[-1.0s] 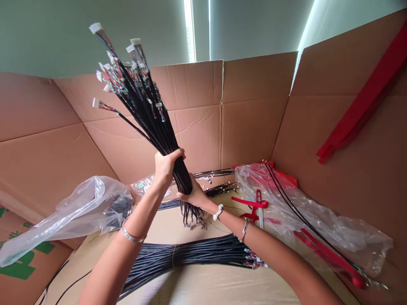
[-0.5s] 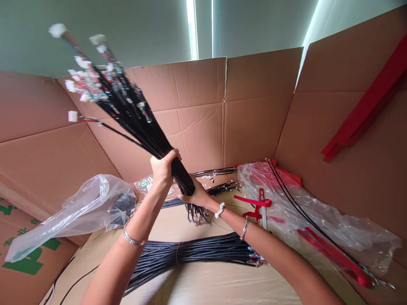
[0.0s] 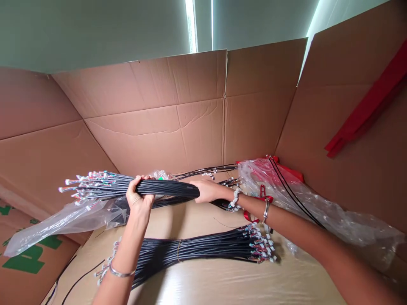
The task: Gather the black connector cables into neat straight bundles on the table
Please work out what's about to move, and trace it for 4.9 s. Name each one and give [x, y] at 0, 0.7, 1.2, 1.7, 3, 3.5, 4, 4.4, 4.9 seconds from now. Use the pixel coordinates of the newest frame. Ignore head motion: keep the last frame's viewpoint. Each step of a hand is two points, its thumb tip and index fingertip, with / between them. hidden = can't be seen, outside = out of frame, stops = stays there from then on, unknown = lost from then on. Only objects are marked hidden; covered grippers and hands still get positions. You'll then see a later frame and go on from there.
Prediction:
thick black connector cable bundle: [162, 187] [121, 186] [127, 188] [135, 188] [181, 193] [198, 202] [189, 201] [191, 210] [191, 219]
black cable bundle with yellow band: [179, 250] [179, 250] [179, 250] [179, 250] [188, 250] [179, 258] [178, 258] [179, 259] [183, 266]
clear bag of dark parts: [83, 216] [83, 216] [83, 216] [83, 216] [83, 216] [83, 216] [69, 208] [90, 208] [90, 208]
looped red ribbon: [258, 203] [263, 196] [278, 189] [275, 193] stops
crumpled clear and red plastic bag: [312, 212] [312, 212] [316, 196] [295, 194] stops
left hand: [142, 177]/[137, 180] [109, 180]/[102, 182] [119, 179]/[110, 182] [125, 182]/[118, 182] [191, 278]/[193, 238] [172, 251]/[174, 235] [96, 190]/[102, 193] [186, 290]/[188, 244] [196, 281]/[194, 253]

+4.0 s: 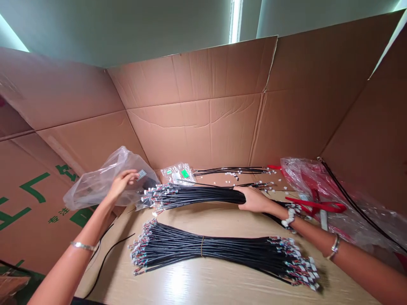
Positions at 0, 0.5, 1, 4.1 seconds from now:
thick black connector cable bundle: [215, 195] [215, 204] [214, 213] [211, 210]
black cable bundle with yellow band: [203, 247] [202, 248] [206, 255] [207, 254]
clear bag of dark parts: [114, 182] [126, 184] stops
left hand: [135, 170]/[138, 174] [210, 278]/[212, 236] [220, 273]/[218, 246] [150, 195]/[150, 198]
right hand: [241, 205]/[230, 196] [229, 212]/[215, 198] [225, 219]/[216, 209] [270, 193]/[266, 193]

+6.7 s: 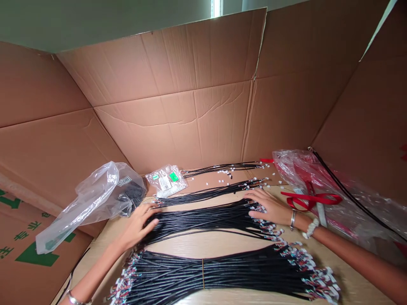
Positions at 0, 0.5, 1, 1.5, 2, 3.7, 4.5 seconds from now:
thick black connector cable bundle: [205, 219] [202, 217] [202, 216] [202, 212] [202, 207] [213, 217] hidden
left hand: [159, 222]/[164, 211] [160, 238]/[172, 212] [163, 231]/[171, 216] [165, 225]/[170, 213] [161, 216]/[168, 205] [179, 225]/[183, 214] outside
right hand: [247, 213]/[240, 199] [251, 234]/[231, 203] [245, 219]/[234, 211] [244, 215]/[234, 209] [246, 213]/[237, 202] [260, 228]/[245, 214] unknown

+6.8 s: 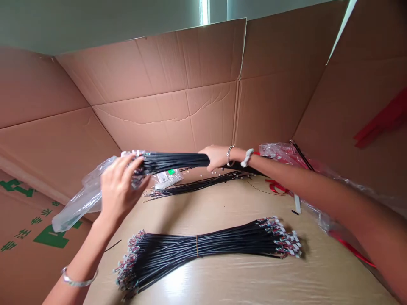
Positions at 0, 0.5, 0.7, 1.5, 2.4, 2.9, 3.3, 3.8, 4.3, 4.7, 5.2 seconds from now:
thick black connector cable bundle: [207, 159] [215, 154] [219, 160] [222, 158] [211, 175] [214, 180] [215, 185] [216, 191] [217, 196] [218, 199] [220, 200]
clear bag of dark parts: [92, 193] [92, 193] [92, 193] [92, 193] [100, 185] [87, 155] [103, 185] [100, 189] stops
left hand: [148, 178]/[144, 162] [168, 198]/[173, 189] [170, 192]/[176, 191] [173, 180]/[174, 178] [97, 173]/[105, 167] [90, 133]/[98, 134] [118, 172]/[122, 164] [88, 260]/[91, 257] [131, 266]/[135, 245] [146, 234]/[148, 235] [140, 224]/[136, 226]
right hand: [210, 172]/[200, 166] [219, 165]/[213, 163] [224, 169]/[216, 167] [226, 169]/[221, 166] [215, 183]/[200, 179] unknown

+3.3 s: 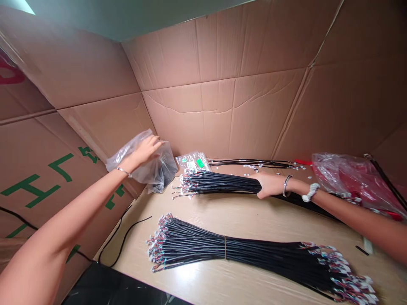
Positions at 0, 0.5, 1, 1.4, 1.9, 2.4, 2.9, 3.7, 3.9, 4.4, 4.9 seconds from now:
thick black connector cable bundle: [258, 186] [255, 193] [255, 198] [255, 202] [257, 204] [249, 193] [240, 205] [239, 208] [242, 208] stops
left hand: [158, 153]/[161, 146] [128, 223]/[130, 221] [164, 242]/[167, 223] [176, 216]/[176, 217] [171, 205]/[168, 206] [176, 192]/[174, 190] unknown

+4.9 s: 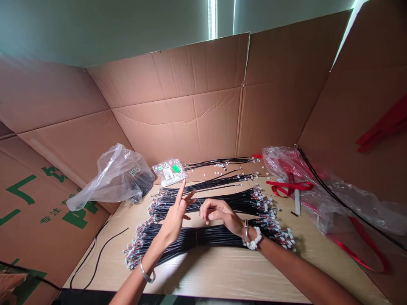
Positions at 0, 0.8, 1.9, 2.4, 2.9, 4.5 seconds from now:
thick black connector cable bundle: [210, 202] [210, 202] [212, 197] [215, 188] [219, 174] [234, 182]
left hand: [185, 199]/[182, 182] [219, 204]/[221, 191] [224, 202]/[228, 194] unknown
right hand: [209, 218]/[205, 220] [240, 210]/[231, 198] [247, 205]/[238, 179] [301, 178]/[280, 170] [241, 165]/[236, 164] [247, 175]/[244, 168]

